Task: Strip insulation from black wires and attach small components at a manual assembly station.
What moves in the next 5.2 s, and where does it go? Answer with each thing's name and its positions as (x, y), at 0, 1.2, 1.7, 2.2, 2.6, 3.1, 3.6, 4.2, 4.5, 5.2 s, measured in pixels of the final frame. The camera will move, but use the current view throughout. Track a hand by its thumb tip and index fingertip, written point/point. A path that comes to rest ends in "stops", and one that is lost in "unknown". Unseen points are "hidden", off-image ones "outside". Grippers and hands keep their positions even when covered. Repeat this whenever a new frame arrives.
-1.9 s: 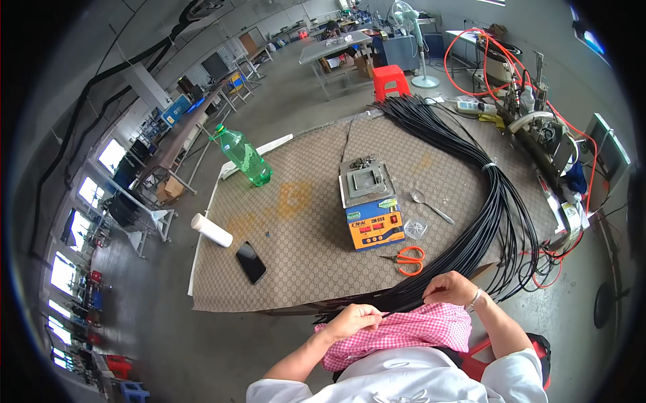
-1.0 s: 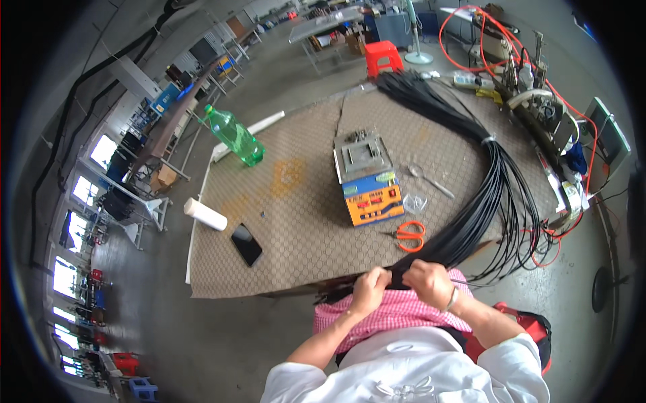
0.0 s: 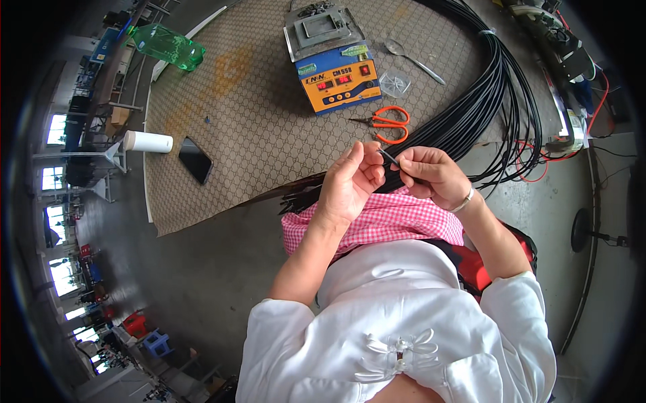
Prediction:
left hand: (363, 148)/(374, 152) (368, 156)/(373, 152) (358, 148)/(374, 155) (361, 146)/(373, 152) (357, 146)/(373, 150) (353, 143)/(373, 148) (360, 144)/(375, 149) (358, 142)/(373, 149) (363, 149)/(375, 147) (359, 137)/(371, 139)
right hand: (406, 159)/(401, 168) (397, 167)/(398, 168) (400, 167)/(399, 165) (397, 163)/(396, 161) (395, 162)/(396, 159) (395, 161)/(396, 157) (401, 161)/(396, 167) (402, 160)/(395, 166) (402, 157)/(395, 163) (395, 152)/(392, 155)

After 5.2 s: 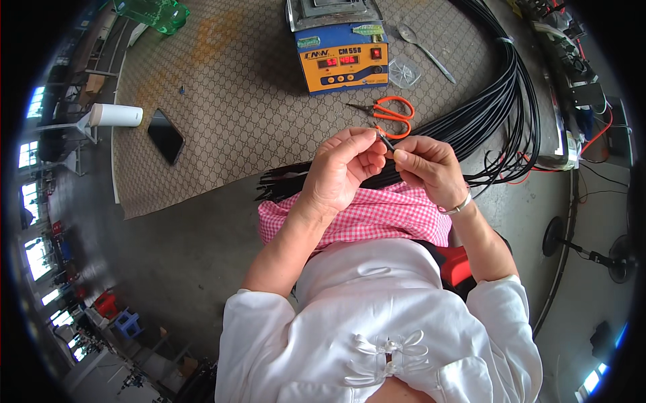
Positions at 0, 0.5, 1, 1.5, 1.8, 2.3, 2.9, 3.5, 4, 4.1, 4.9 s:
single black cable with stripped end: (389, 145) (423, 81) (423, 73) (422, 72) (418, 42) outside (354, 1) outside outside outside outside
left hand: (364, 131)/(376, 135) (361, 131)/(374, 133) (361, 146)/(369, 144) (359, 148)/(367, 146) (353, 149)/(361, 147) unknown
right hand: (401, 153)/(395, 154) (433, 90)/(432, 85) (432, 72)/(432, 73) (434, 72)/(431, 73) (429, 44)/(429, 42) outside outside outside outside outside outside

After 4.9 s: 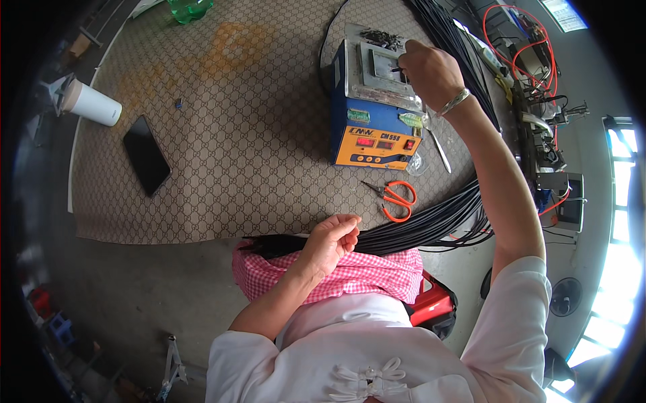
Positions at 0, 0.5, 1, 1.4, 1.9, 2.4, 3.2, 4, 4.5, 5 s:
single black cable with stripped end: (397, 70) (398, 70) (413, 104) (423, 154) (426, 160) (417, 122) (398, 78) (411, 93) (423, 184) (409, 215)
left hand: (353, 220)/(360, 221) (352, 220)/(359, 222) (363, 201)/(371, 198) (398, 170)/(405, 159) (406, 145)/(425, 155) (388, 156)/(402, 157) (366, 171)/(376, 171) (372, 165)/(380, 163) (418, 186)/(426, 176) (406, 208)/(410, 200)
right hand: (413, 66)/(408, 64) (413, 66)/(409, 65) (424, 114)/(417, 112) (435, 162)/(430, 156) (430, 169)/(424, 160) (433, 133)/(428, 125) (412, 81)/(407, 82) (423, 104)/(420, 102) (427, 197)/(427, 190) (412, 222)/(409, 215)

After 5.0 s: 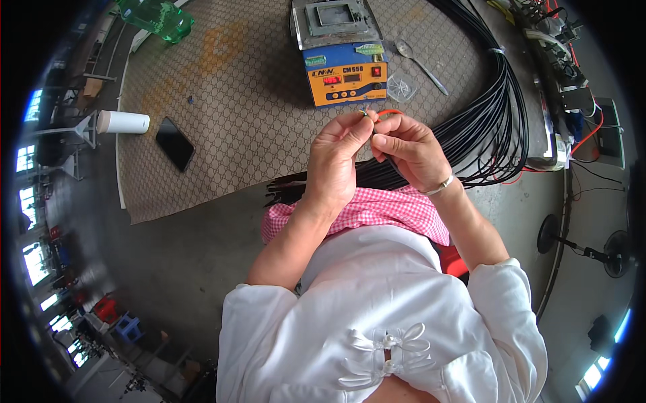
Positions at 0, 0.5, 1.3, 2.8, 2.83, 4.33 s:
single black cable with stripped end: (373, 129) (362, 151) (357, 171) (356, 176) (356, 177) (362, 172)
orange-handled scissors: (385, 116) (380, 129) (409, 158) (401, 162) (401, 162) (378, 132)
left hand: (362, 121)/(369, 115) (351, 132)/(360, 121) (354, 148)/(361, 135) (357, 154)/(361, 142) (357, 154)/(361, 142) (353, 147)/(364, 141)
right hand: (381, 136)/(379, 131) (384, 134)/(378, 118) (407, 146)/(384, 164) (384, 164)/(380, 171) (383, 165)/(379, 170) (380, 130)/(380, 119)

